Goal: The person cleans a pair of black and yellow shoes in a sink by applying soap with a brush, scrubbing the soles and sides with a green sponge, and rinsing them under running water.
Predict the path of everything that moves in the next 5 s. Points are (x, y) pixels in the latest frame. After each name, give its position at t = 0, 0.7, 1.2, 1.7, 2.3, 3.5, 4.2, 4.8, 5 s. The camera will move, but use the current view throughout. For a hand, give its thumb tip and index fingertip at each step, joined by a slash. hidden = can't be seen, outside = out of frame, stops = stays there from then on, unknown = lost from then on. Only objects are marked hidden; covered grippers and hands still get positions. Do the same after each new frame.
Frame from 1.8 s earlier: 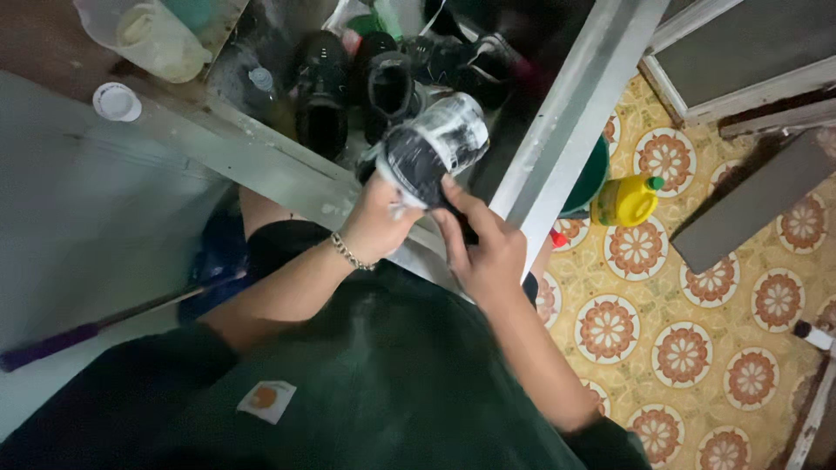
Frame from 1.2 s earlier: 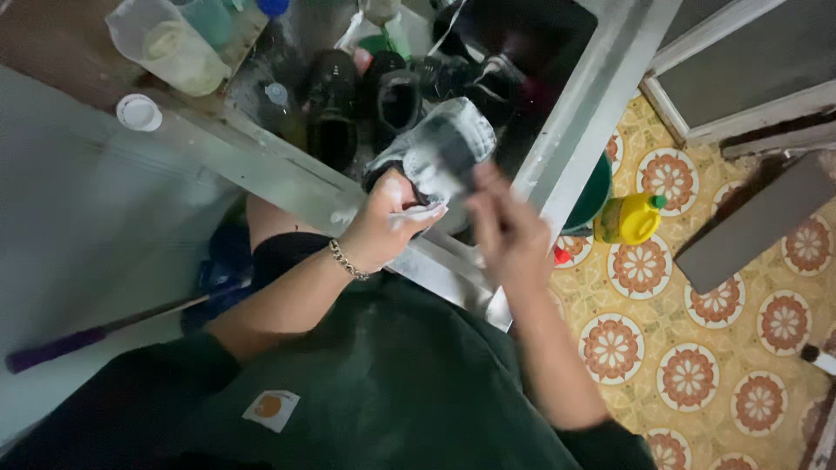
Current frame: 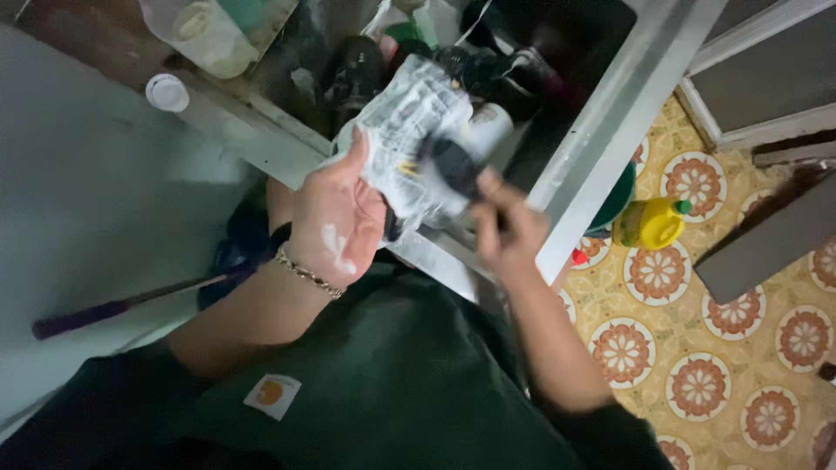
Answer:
black and yellow soapy shoe: (408, 141) (385, 156) (373, 164) (392, 155) (379, 156) (372, 169) (322, 143) (339, 179) (336, 172)
black scrub brush: (457, 170) (423, 211) (415, 136) (380, 197) (433, 194) (427, 168) (512, 122) outside outside
left hand: (366, 122)/(393, 114) (322, 113)/(325, 191) (323, 146)/(344, 185) (323, 147)/(338, 163) (326, 157)/(330, 189) (311, 164)/(321, 208) (248, 124)/(282, 134) (272, 175)/(257, 162) (282, 154)/(270, 137)
right hand: (479, 200)/(485, 176) (448, 237)/(452, 213) (437, 178)/(445, 152) (409, 236)/(412, 212) (454, 225)/(457, 200) (444, 207)/(452, 186) (525, 163)/(527, 130) (439, 37)/(438, 30) (423, 26)/(444, 23)

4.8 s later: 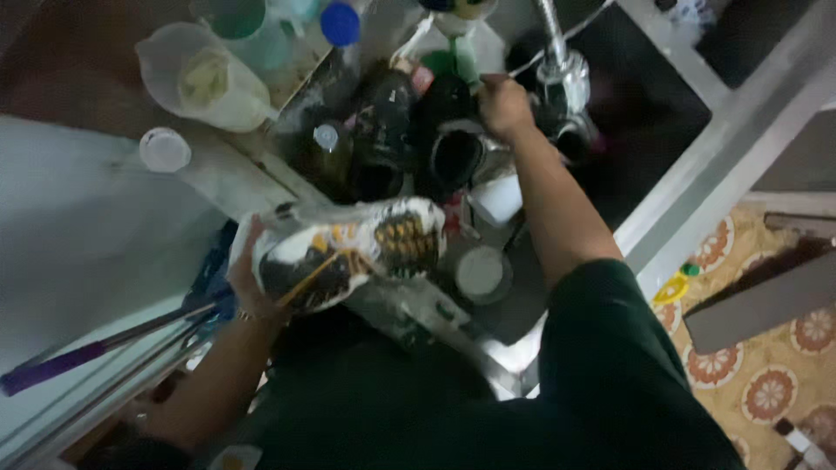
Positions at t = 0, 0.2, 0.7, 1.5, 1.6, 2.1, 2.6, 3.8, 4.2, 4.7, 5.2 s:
black and yellow soapy shoe: (350, 252) (349, 255) (345, 268) (352, 251) (351, 253) (351, 239) (358, 259) (461, 375) (451, 374) (464, 375) (467, 364)
black scrub brush: (460, 39) outside outside hidden hidden hidden hidden hidden hidden hidden hidden
green scrub brush: (464, 59) (469, 57) (480, 55) (492, 66) (507, 73) (487, 277) hidden (510, 340) (451, 403) (495, 351) (468, 399)
left hand: (276, 245)/(260, 229) (291, 229)/(278, 210) (268, 222)/(257, 204) (262, 213)/(270, 198) (251, 210)/(265, 197) (245, 197)/(255, 189) (319, 238)/(311, 238) (468, 402)/(446, 353) (473, 395)/(467, 350) (480, 397)/(479, 351) (461, 388)/(474, 340)
right hand: (482, 91)/(481, 78) (463, 59)/(485, 55) (484, 70)/(515, 38) (484, 86)/(497, 50) (502, 100)/(526, 56) (480, 296)/(499, 275) (460, 283)/(474, 279) (523, 331)/(519, 317) (479, 374)/(476, 383) (526, 330)/(516, 340) (496, 366)/(490, 381)

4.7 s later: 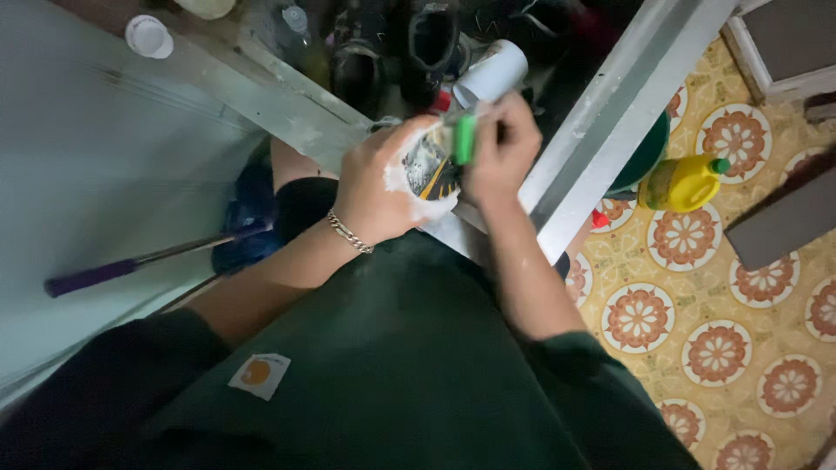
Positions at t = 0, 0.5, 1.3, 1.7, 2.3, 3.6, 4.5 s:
black and yellow soapy shoe: (434, 159) (438, 157) (448, 153) (445, 148) (402, 175) (325, 162) (324, 147)
green scrub brush: (464, 138) (442, 185) (476, 171) (441, 198) (406, 184) (490, 105) (491, 126)
left hand: (456, 189)/(441, 123) (440, 191)/(438, 123) (454, 187)/(435, 117) (449, 183)/(439, 123) (436, 181)/(422, 128) (325, 206)/(273, 141) (318, 215)/(294, 154)
right hand: (487, 103)/(483, 126) (461, 138)/(464, 171) (499, 140)/(493, 165) (457, 157)/(457, 182) (415, 141)/(419, 159) (508, 77)/(500, 113) (501, 151)/(487, 113)

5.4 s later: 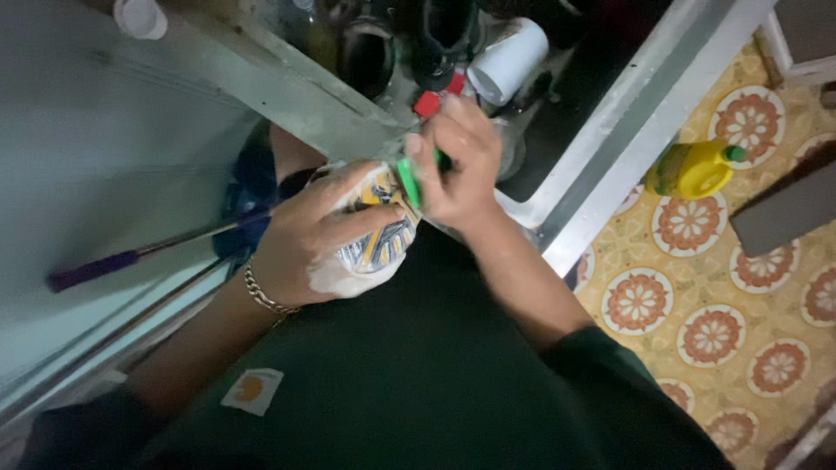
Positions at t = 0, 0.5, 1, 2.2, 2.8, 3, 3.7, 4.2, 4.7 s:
black and yellow soapy shoe: (376, 215) (399, 188) (394, 190) (395, 188) (412, 186) (409, 187) (410, 183) (420, 183) (413, 196)
green scrub brush: (411, 179) (467, 118) (461, 116) (426, 209) (476, 158) (466, 178) (465, 187) (490, 158) (437, 194)
left hand: (392, 262)/(397, 209) (381, 265)/(388, 210) (379, 272)/(380, 212) (391, 260)/(377, 197) (393, 272)/(400, 202) (396, 266)/(397, 206) (397, 259)/(395, 196) (402, 258)/(404, 199) (406, 265)/(412, 212)
right hand: (417, 135)/(433, 160) (483, 85)/(483, 109) (476, 85)/(473, 109) (428, 169)/(442, 191) (491, 129)/(486, 149) (478, 142)/(466, 163) (475, 153)/(472, 175) (511, 129)/(500, 138) (449, 156)/(452, 182)

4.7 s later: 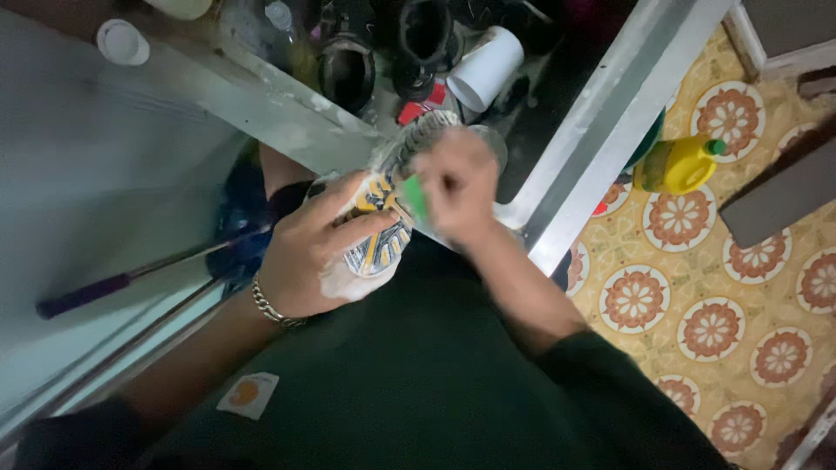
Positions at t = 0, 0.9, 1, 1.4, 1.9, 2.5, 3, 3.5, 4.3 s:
green scrub brush: (415, 196) (462, 111) (415, 141) (408, 148) (431, 148) (440, 151) (431, 184) (472, 145) (454, 158)
left hand: (389, 267)/(392, 214) (382, 271)/(391, 213) (390, 265)/(394, 215) (390, 265)/(392, 214) (381, 266)/(384, 215) (373, 275)/(382, 211) (380, 265)/(380, 213) (380, 268)/(383, 208) (387, 259)/(384, 205)
right hand: (424, 157)/(430, 184) (473, 77)/(491, 108) (426, 98)/(413, 115) (417, 106)/(404, 129) (438, 111)/(440, 135) (458, 127)/(450, 140) (436, 147)/(441, 175) (484, 115)/(496, 146) (473, 129)/(464, 143)

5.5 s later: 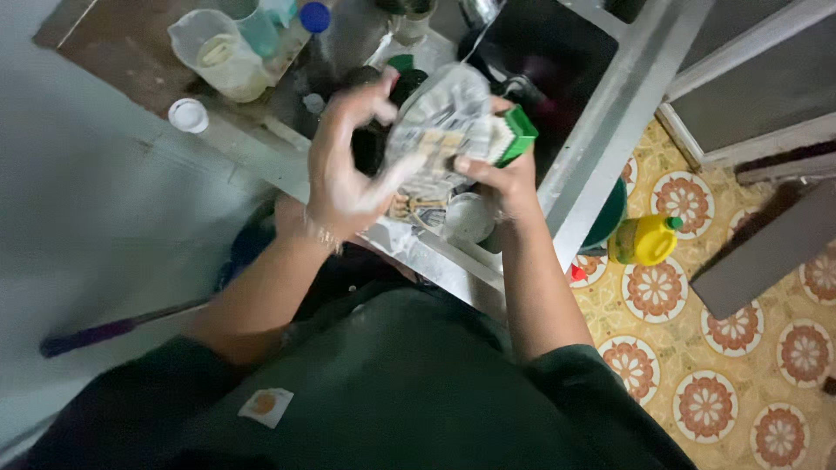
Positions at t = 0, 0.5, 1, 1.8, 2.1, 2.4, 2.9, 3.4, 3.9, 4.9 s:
black and yellow soapy shoe: (438, 144) (427, 152) (438, 143) (421, 145) (424, 146) (421, 145) (415, 150) (413, 157) (373, 174) (367, 201)
green scrub brush: (513, 134) hidden hidden (509, 134) (530, 116) (528, 120) (484, 155) (489, 137) (405, 232) (392, 278)
left hand: (420, 150)/(390, 110) (453, 118)/(465, 85) (478, 158)/(479, 94) (500, 166)/(498, 128) (503, 156)/(510, 118) (500, 156)/(510, 113) (514, 179)/(511, 108) (482, 202)/(472, 125) (423, 228)/(420, 203) (393, 282)/(375, 217)
right hand: (460, 165)/(481, 107) (478, 183)/(483, 178) (464, 218)/(461, 208) (543, 83)/(551, 120) (559, 64)/(570, 97) (557, 68)/(569, 105) (503, 99)/(516, 130) (519, 82)/(528, 123) (418, 173)/(439, 203) (391, 229)/(413, 254)

